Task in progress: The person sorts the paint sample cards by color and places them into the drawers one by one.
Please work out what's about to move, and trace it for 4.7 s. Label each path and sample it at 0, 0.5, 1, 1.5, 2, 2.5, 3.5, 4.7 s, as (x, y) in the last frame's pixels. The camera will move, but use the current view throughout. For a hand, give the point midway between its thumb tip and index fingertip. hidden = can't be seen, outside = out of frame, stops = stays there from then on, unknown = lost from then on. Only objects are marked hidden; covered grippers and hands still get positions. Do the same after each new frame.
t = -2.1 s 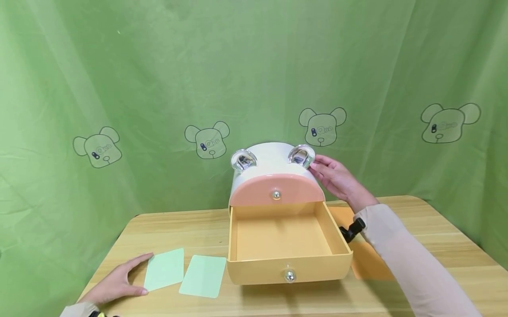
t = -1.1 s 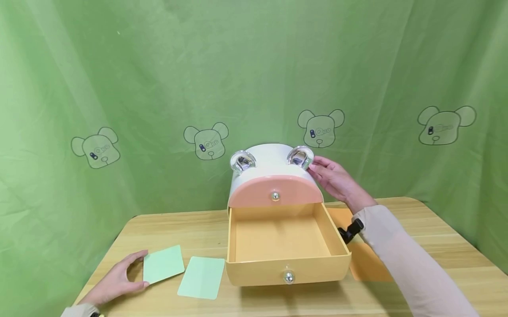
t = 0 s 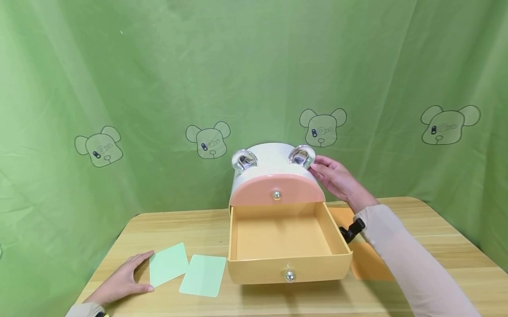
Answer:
light green paint sample card: (168, 265) (168, 265) (168, 259) (177, 240) (231, 232) (267, 234) (266, 247) (266, 247)
left hand: (169, 268) (170, 267) (168, 262) (173, 242) (221, 229) (255, 230) (216, 238) (202, 270)

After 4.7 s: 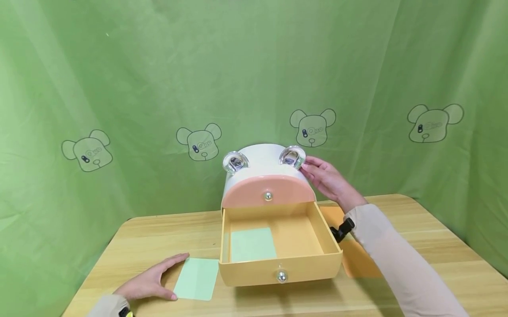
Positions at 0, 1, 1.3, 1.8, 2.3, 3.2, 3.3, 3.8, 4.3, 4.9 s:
light green paint sample card: (197, 278) (197, 278) (197, 277) (195, 275) (180, 248) (250, 232) (257, 231) (269, 241) stops
left hand: (196, 272) (196, 274) (197, 273) (195, 272) (177, 249) (240, 228) (246, 228) (255, 225) (288, 273) (293, 279)

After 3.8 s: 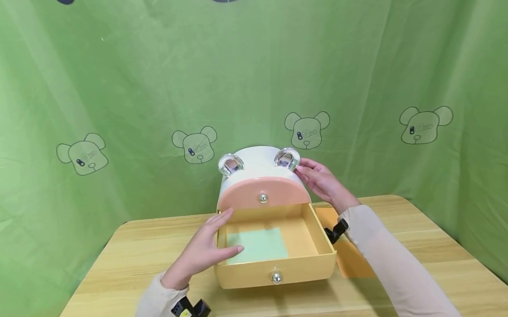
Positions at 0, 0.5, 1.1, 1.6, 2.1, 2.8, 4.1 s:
yellow drawer with silver knob: (273, 248) (273, 248) (273, 247) (268, 238) (267, 228) (265, 218) (265, 218)
left hand: (250, 226) (282, 273) (288, 279) (284, 259) (281, 239) (279, 223) (224, 165)
right hand: (308, 165) (308, 165) (308, 165) (308, 165) (308, 165) (307, 165) (319, 224)

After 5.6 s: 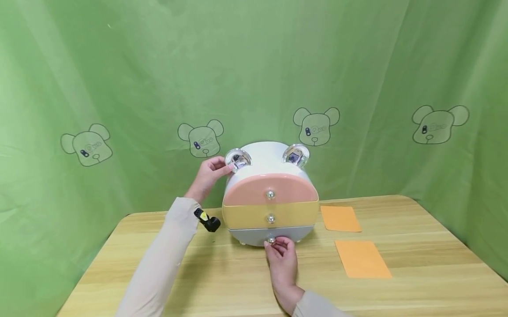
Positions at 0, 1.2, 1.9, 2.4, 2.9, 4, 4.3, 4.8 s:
gray drawer with silver knob: (271, 236) (271, 238) (275, 249) (277, 256) (277, 261) (276, 267) stops
right hand: (283, 239) (281, 242) (286, 262) (287, 277) (287, 285) unknown

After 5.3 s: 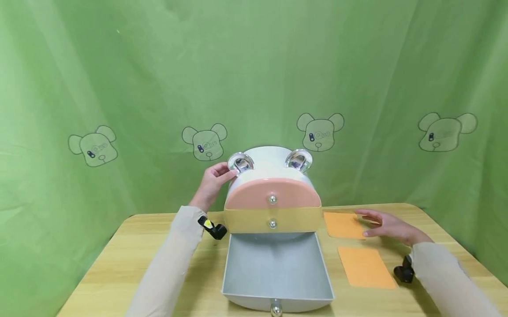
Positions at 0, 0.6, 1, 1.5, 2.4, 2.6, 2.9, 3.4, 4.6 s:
orange paint sample card: (344, 225) (344, 225) (344, 225) (343, 224) (346, 217) (349, 219) (353, 230) (329, 252) (277, 279)
right hand: (370, 220) (370, 222) (368, 223) (366, 223) (371, 216) (374, 219) (379, 229) (357, 249) (367, 252)

